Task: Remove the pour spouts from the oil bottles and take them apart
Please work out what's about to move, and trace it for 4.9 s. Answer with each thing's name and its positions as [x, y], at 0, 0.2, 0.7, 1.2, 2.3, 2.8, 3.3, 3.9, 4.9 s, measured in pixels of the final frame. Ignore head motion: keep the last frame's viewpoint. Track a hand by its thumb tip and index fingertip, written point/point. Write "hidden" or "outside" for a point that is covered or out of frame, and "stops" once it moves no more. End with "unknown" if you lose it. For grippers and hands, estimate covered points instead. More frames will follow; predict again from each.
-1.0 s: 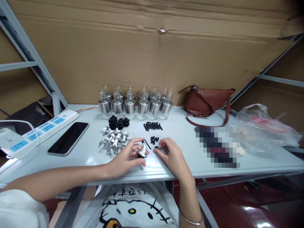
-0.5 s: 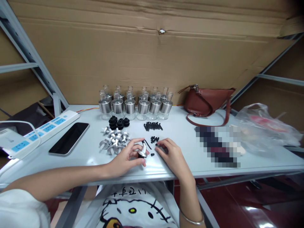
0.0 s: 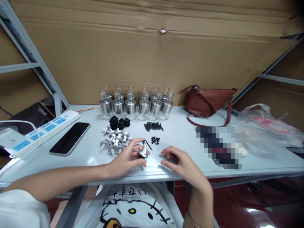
silver pour spout with black lever: [143, 150] [143, 150] [143, 150] [143, 150] [143, 150] [143, 150] [146, 158] [142, 149] [142, 149]
small black plastic cap: [156, 150] [157, 148] [159, 144] [161, 144] hidden hidden hidden [163, 143] [163, 143]
left hand: [145, 160]/[145, 142] [145, 160]/[145, 142] [145, 161]/[145, 142] [145, 160]/[145, 142] [145, 160]/[145, 142] [145, 160]/[145, 141] [146, 171]/[149, 147] [144, 158]/[143, 139] [143, 157]/[142, 139]
right hand: [162, 159]/[161, 156] [167, 159]/[164, 160] [164, 145]/[159, 145] [165, 144]/[160, 143] [159, 147]/[158, 149] [161, 144]/[156, 143] [161, 144]/[157, 145] [145, 157]/[146, 140] [147, 155]/[145, 148]

